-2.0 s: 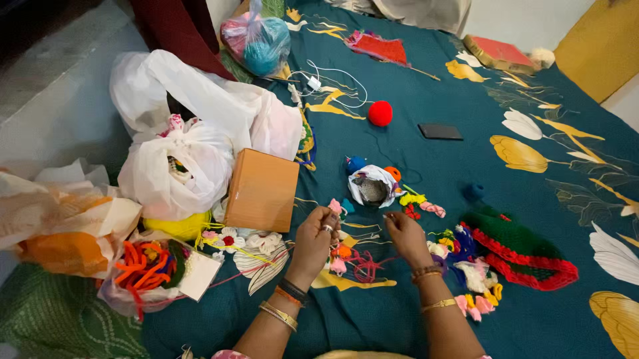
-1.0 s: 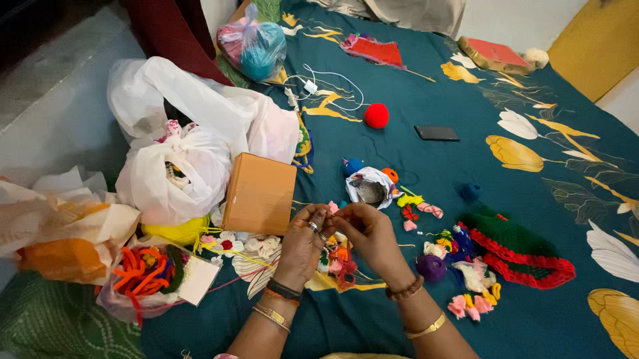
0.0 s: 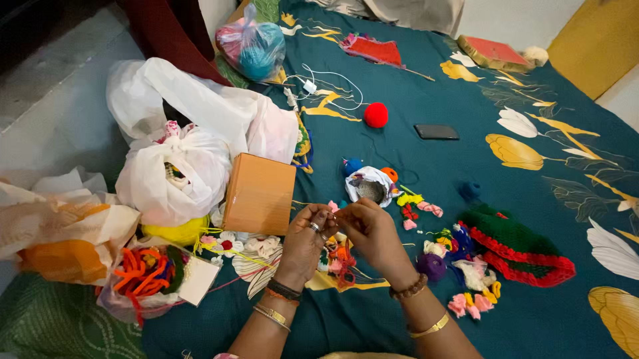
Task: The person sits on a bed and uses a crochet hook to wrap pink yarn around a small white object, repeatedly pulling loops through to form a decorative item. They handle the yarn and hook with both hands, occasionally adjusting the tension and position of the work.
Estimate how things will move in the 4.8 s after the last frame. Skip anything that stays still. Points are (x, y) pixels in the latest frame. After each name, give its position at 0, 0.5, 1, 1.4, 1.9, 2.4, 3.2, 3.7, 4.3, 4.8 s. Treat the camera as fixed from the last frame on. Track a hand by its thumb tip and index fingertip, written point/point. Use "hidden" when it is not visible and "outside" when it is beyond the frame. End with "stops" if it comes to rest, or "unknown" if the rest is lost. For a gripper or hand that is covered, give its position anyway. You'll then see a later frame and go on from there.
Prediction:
pink yarn strand: (344, 263) (344, 263) (345, 256) (400, 216) (341, 241) (387, 206) (366, 237) (352, 248) (372, 201) (380, 223)
thin metal crochet hook: (332, 215) (336, 216) (341, 215) (344, 215) (349, 214) (365, 207) (395, 193) (351, 216) (396, 189) (372, 202)
left hand: (322, 210)/(329, 210) (329, 215)/(337, 214) (344, 226)/(344, 224) (337, 228)/(336, 227) (335, 222)/(336, 216) (327, 221)/(327, 221) (342, 228)/(348, 229) (336, 232)/(345, 214) (304, 214)/(311, 208) (334, 227)/(334, 201)
right hand: (342, 224)/(339, 216) (339, 221)/(341, 216) (352, 208)/(353, 203) (518, 168)/(502, 173) (343, 223)/(347, 220) (480, 184)/(473, 184) (388, 200)/(391, 191) (348, 224)/(350, 226) (406, 187)/(400, 192) (396, 192)/(388, 193)

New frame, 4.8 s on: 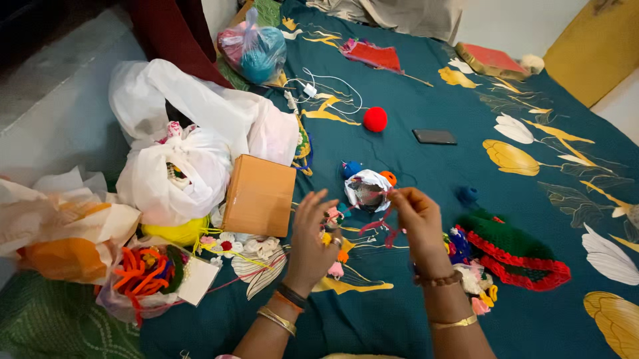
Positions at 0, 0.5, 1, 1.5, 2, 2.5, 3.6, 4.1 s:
pink yarn strand: (379, 225) (355, 245) (408, 206) (356, 256) (409, 205) (353, 253) (374, 245) (362, 252)
thin metal crochet hook: (371, 204) (347, 217) (344, 217) (341, 217) hidden hidden hidden hidden
left hand: (333, 228)/(334, 203) (340, 223)/(343, 217) (315, 213)/(321, 212) (334, 221)/(340, 215) (319, 215)/(322, 212) (325, 229)/(338, 213) (327, 223)/(337, 222) (335, 223)/(344, 223)
right hand: (395, 194)/(387, 196) (356, 216)/(351, 219) (451, 181)/(443, 186) (342, 223)/(339, 223) (495, 173)/(490, 180) (339, 226)/(337, 226) (392, 214)/(398, 203) (351, 232)/(348, 229)

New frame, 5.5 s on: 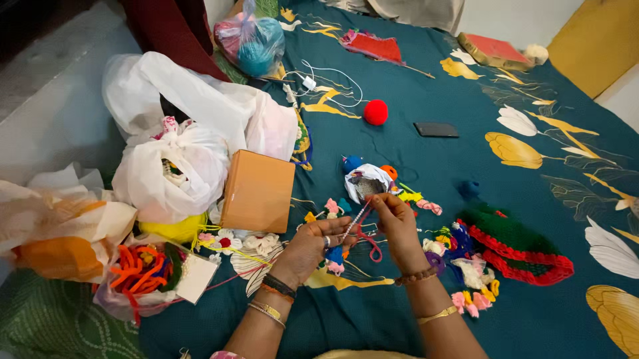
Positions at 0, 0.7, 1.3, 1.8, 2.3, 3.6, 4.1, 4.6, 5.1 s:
pink yarn strand: (365, 233) (365, 233) (364, 234) (365, 233) (364, 233) (361, 235) (355, 236) stops
left hand: (342, 237)/(351, 221) (339, 234)/(350, 222) (340, 231)/(348, 220) (339, 229)/(346, 219) (339, 229)/(347, 220) (341, 228)/(346, 226) stops
right hand: (377, 198)/(367, 201) (376, 198)/(366, 201) (374, 198)/(363, 200) (374, 197)/(363, 200) (372, 197)/(362, 201) (370, 198)/(360, 202) (367, 199)/(358, 202) stops

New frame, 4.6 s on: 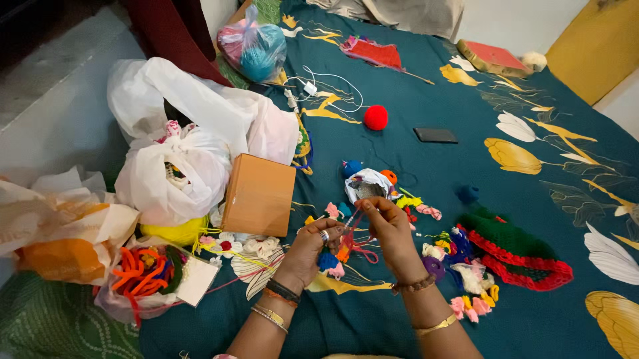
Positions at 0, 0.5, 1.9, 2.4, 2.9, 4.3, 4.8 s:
pink yarn strand: (354, 239) (353, 240) (350, 247) (351, 247) (350, 244) (348, 256) (348, 256)
thin metal crochet hook: (352, 217) (350, 218) (346, 218) (343, 217) (346, 218) (332, 219) (333, 222)
left hand: (340, 228)/(347, 229) (340, 227)/(347, 225) (338, 224)/(345, 224) (332, 223)/(337, 221) (335, 225)/(340, 223) (323, 213)/(328, 213) (322, 213)/(328, 214)
right hand: (366, 203)/(357, 206) (364, 204)/(354, 208) (358, 208)/(349, 211) (353, 214)/(348, 219) (360, 213)/(357, 221) (338, 228)/(338, 221) (339, 229)/(336, 221)

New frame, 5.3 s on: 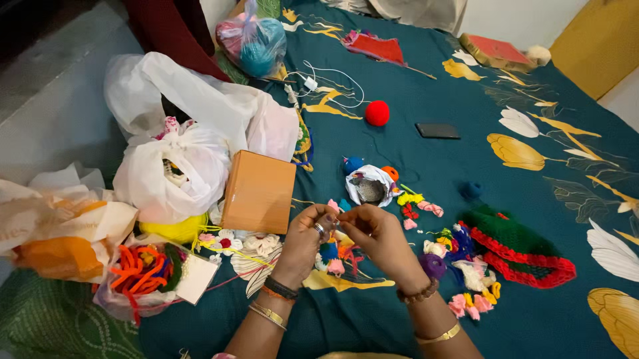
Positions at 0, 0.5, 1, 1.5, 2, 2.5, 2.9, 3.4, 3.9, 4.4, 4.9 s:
pink yarn strand: (349, 257) (350, 251) (343, 253) (355, 203) (458, 203) (353, 246) (350, 247) (391, 193) (361, 229) (333, 226) (333, 229)
thin metal crochet hook: (335, 221) (335, 225) (333, 222) hidden hidden hidden (345, 205) hidden hidden hidden (345, 211)
left hand: (332, 216)/(336, 217) (327, 211)/(332, 211) (333, 214)/(336, 213) (299, 206)/(303, 208) (288, 208)/(293, 212) (322, 207)/(328, 205) (334, 214)/(337, 211) (333, 229)/(339, 223) (331, 220)/(333, 219) (298, 196)/(303, 195) (325, 212)/(327, 209)
right hand: (345, 227)/(343, 220) (344, 226)/(343, 221) (336, 229)/(340, 206) (432, 189)/(420, 170) outside (383, 218)/(389, 204) (339, 209)/(341, 206) (486, 107)/(478, 112) (390, 192)/(391, 180) (363, 235)/(360, 239) (351, 219)/(349, 210)

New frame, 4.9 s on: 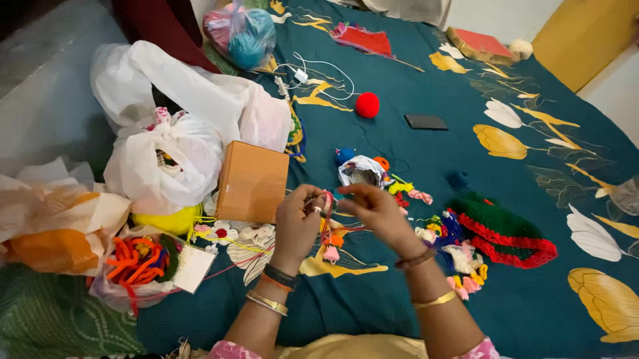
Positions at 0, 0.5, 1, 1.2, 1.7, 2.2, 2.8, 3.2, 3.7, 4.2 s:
pink yarn strand: (329, 214) (356, 193) (360, 199) (356, 201) (335, 223) (330, 214) (326, 210) (325, 210) (320, 208) (327, 213)
thin metal crochet hook: (339, 197) hidden hidden hidden hidden (338, 203) (334, 204) (332, 204) (329, 205) (371, 215)
left hand: (321, 198)/(322, 195) (328, 210)/(331, 203) (340, 208)/(344, 199) (339, 204)/(343, 201) (325, 208)/(335, 197) (324, 200)/(333, 200) (314, 195)/(323, 196) (318, 206)/(328, 192) (310, 201)/(318, 199) (301, 194)/(307, 195)
right hand: (346, 205)/(344, 196) (404, 165)/(401, 170) (386, 173)/(383, 178) (384, 176)/(381, 182) (347, 234)/(348, 241) (339, 208)/(340, 211) (334, 210)/(332, 215) (337, 200)/(335, 206) (336, 208)/(335, 208) (373, 211)/(377, 206)

